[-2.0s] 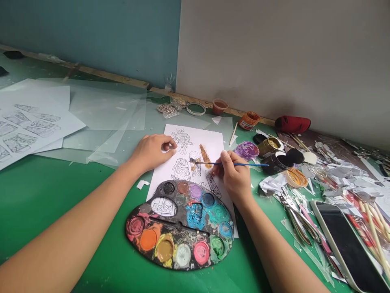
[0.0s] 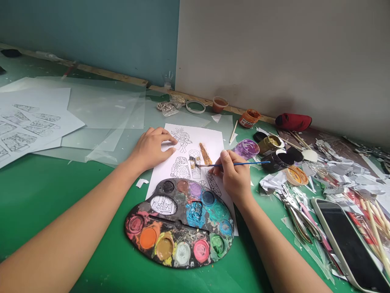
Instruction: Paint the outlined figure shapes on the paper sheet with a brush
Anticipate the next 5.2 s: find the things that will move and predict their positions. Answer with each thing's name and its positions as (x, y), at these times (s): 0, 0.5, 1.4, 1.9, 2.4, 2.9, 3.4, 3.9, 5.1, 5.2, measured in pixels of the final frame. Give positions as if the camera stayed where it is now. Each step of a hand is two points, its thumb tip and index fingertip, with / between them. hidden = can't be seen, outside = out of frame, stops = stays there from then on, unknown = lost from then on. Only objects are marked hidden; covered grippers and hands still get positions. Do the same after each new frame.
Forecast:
blue-handled paintbrush: (233, 164) (235, 166) (238, 168) (240, 168) (240, 168) (235, 164) (236, 166) (237, 166) (238, 169) (240, 169)
right hand: (221, 150)/(218, 167) (223, 150)/(220, 169) (225, 152)/(223, 172) (226, 153)/(223, 172) (227, 152)/(224, 172) (223, 150)/(219, 165) (223, 151)/(221, 169) (225, 151)/(221, 169) (224, 153)/(222, 173) (226, 153)/(223, 172)

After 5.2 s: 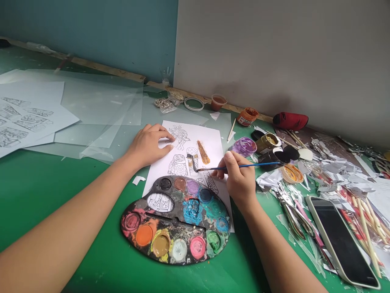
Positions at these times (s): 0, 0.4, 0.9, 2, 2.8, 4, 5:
blue-handled paintbrush: (237, 167) (237, 167) (238, 167) (228, 160) (229, 160) (227, 168) (230, 170)
right hand: (224, 150)/(221, 170) (223, 150)/(220, 170) (223, 151)/(221, 171) (219, 146)/(216, 162) (220, 146)/(215, 160) (212, 154)/(210, 169) (215, 156)/(212, 173)

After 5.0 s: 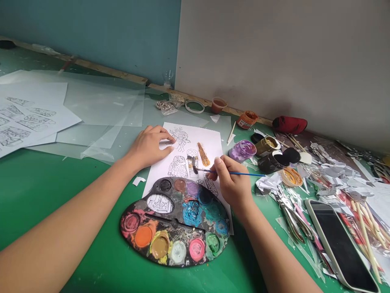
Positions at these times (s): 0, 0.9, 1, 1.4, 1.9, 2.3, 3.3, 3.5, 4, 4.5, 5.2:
blue-handled paintbrush: (230, 173) (231, 173) (233, 173) (231, 173) (236, 171) (236, 166) (224, 177) (240, 169) (240, 163) (242, 164) (235, 163)
right hand: (215, 158)/(212, 175) (215, 159)/(210, 172) (215, 159)/(210, 173) (213, 159)/(210, 173) (217, 156)/(215, 170) (225, 151)/(221, 164) (209, 178)/(213, 176) (217, 165)/(223, 168) (229, 152)/(231, 167) (246, 146)/(230, 165) (215, 156)/(216, 160)

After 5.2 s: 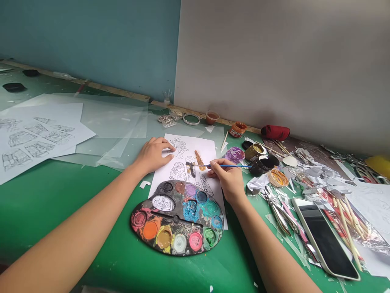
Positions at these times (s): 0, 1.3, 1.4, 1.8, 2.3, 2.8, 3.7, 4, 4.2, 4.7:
blue-handled paintbrush: (227, 166) (223, 167) (223, 166) (220, 168) (223, 168) (235, 175) (230, 106) (225, 106) (227, 107) (230, 112)
left hand: (172, 155)/(174, 152) (183, 146)/(175, 149) (183, 148)/(175, 149) (185, 150)/(175, 151) (185, 150)/(175, 150) (186, 150)/(176, 150) (182, 149)/(172, 150) stops
right hand: (209, 161)/(211, 165) (218, 159)/(214, 169) (216, 159)/(213, 170) (210, 162)/(208, 174) (212, 161)/(210, 174) (229, 165)/(223, 174) (224, 109)/(226, 107) (220, 110)/(222, 107) (222, 110)/(224, 108) (227, 114)/(229, 111)

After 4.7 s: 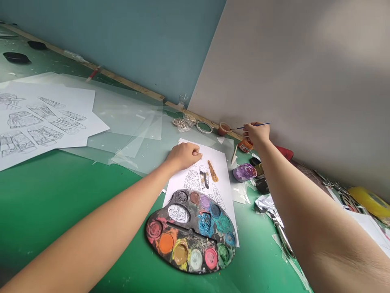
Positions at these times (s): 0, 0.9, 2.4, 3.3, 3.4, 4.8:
blue-handled paintbrush: (248, 127) (273, 263) outside outside stops
left hand: (199, 156)/(190, 156) (205, 149)/(194, 151) stops
right hand: (244, 128)/(247, 126) (275, 248)/(264, 256) (248, 279)/outside (244, 280)/outside stops

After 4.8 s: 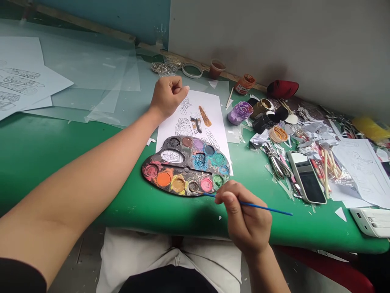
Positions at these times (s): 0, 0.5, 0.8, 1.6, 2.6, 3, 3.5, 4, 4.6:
blue-handled paintbrush: (242, 203) (239, 205) (242, 204) (253, 194) (267, 107) (282, 112) (281, 114) (246, 198) (244, 205)
right hand: (223, 191)/(218, 204) (223, 192)/(218, 203) (224, 191)/(219, 204) (252, 183)/(236, 196) (266, 94)/(256, 107) (283, 97)/(271, 111) (286, 99)/(274, 111) (251, 183)/(237, 199) (240, 189)/(227, 203)

